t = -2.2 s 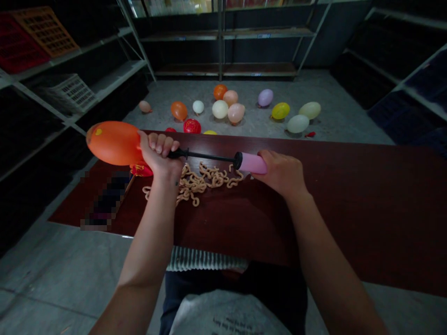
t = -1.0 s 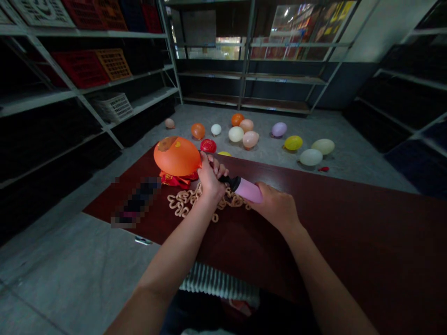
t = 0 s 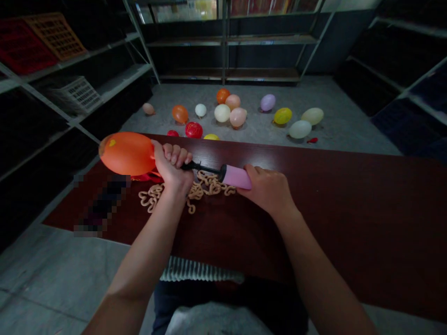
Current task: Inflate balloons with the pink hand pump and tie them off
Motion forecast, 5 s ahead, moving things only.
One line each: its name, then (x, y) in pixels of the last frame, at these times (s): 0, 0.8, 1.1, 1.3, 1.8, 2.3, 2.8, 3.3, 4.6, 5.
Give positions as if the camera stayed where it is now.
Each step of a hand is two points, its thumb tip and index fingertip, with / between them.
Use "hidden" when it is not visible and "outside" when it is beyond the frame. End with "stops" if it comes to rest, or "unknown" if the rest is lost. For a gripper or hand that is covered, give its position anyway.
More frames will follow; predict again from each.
orange balloon with printed picture and yellow heart: (127, 154) (122, 154) (102, 159) (93, 156) (119, 149) (121, 149) (110, 155) (79, 156) (105, 155) (79, 157)
pink hand pump: (232, 176) (222, 173) (235, 169) (239, 172) (224, 177) (218, 175) (231, 172) (240, 171) (224, 173) (240, 169)
left hand: (149, 133)/(169, 161) (146, 134)/(167, 156) (124, 135)/(147, 153) (116, 131)/(145, 154) (155, 136)/(174, 162) (152, 137)/(175, 161) (137, 134)/(161, 155) (105, 136)/(142, 151) (135, 135)/(163, 156) (111, 130)/(141, 153)
right hand: (239, 186)/(247, 175) (227, 181)/(238, 168) (242, 174)/(253, 163) (246, 175)/(256, 165) (230, 188)/(239, 174) (224, 184)/(234, 174) (236, 178)/(248, 166) (246, 176)/(257, 166) (229, 181)/(243, 166) (246, 175)/(259, 162)

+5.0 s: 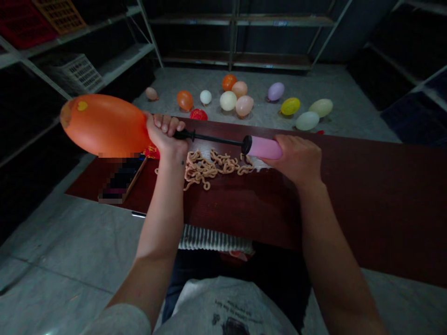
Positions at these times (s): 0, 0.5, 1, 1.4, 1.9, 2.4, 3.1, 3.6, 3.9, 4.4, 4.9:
orange balloon with printed picture and yellow heart: (105, 126) (123, 123) (155, 121) (142, 124) (116, 126) (112, 114) (138, 111) (116, 124) (101, 125) (108, 117) (144, 109)
pink hand pump: (256, 147) (252, 152) (240, 158) (238, 153) (258, 151) (247, 155) (235, 153) (244, 149) (254, 146) (248, 153) (237, 155)
left hand: (134, 101)/(161, 127) (159, 105)/(171, 132) (191, 116)/(202, 140) (181, 117)/(189, 135) (158, 114)/(166, 131) (151, 103)/(167, 130) (177, 110)/(194, 135) (151, 108)/(172, 130) (135, 109)/(161, 128) (150, 107)/(165, 130) (183, 108)/(198, 139)
right hand: (260, 155)/(273, 144) (257, 162)/(267, 156) (242, 168)/(252, 159) (239, 163)/(254, 153) (261, 159)/(272, 148) (251, 166)/(261, 156) (239, 164)/(251, 154) (249, 156)/(263, 145) (258, 154)/(275, 144) (251, 164)/(263, 155) (240, 166)/(251, 156)

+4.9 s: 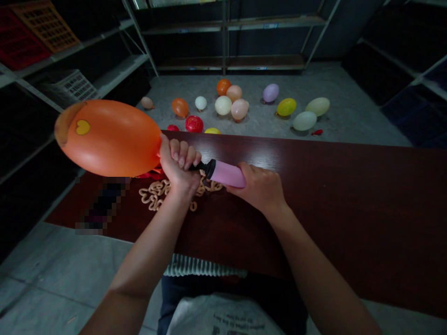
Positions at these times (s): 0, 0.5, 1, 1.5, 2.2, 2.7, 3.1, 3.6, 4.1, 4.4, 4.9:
orange balloon with printed picture and yellow heart: (109, 138) (92, 145) (103, 151) (114, 141) (99, 149) (84, 160) (78, 161) (109, 146) (105, 147) (102, 149) (71, 156)
pink hand pump: (222, 173) (226, 166) (238, 168) (222, 173) (224, 169) (245, 166) (250, 166) (224, 174) (220, 171) (227, 169) (245, 166)
left hand: (158, 130)/(176, 161) (144, 129)/(162, 153) (145, 135)/(157, 151) (160, 133)/(176, 158) (149, 132)/(170, 157) (134, 135)/(151, 154) (128, 135)/(146, 157) (158, 132)/(175, 160) (153, 132)/(173, 156) (149, 134)/(168, 154) (123, 133)/(145, 153)
right hand: (228, 183)/(240, 171) (230, 175)/(247, 162) (242, 175)/(258, 164) (226, 184)/(240, 171) (227, 179)/(243, 162) (250, 172)/(265, 159) (257, 170)/(271, 161) (227, 184)/(243, 172) (221, 182)/(239, 168) (229, 178)/(246, 165) (249, 171)/(264, 157)

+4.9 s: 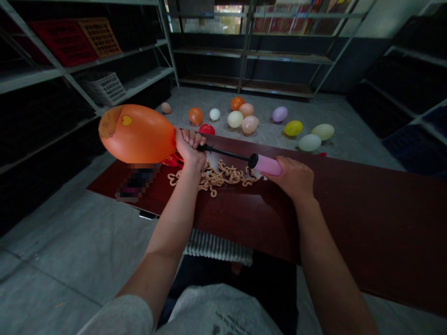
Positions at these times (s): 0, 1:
orange balloon with printed picture and yellow heart: (138, 134) (165, 133)
pink hand pump: (263, 164) (245, 166)
left hand: (173, 124)/(187, 141) (202, 129)/(212, 150)
right hand: (264, 171)/(276, 161) (243, 177)/(257, 169)

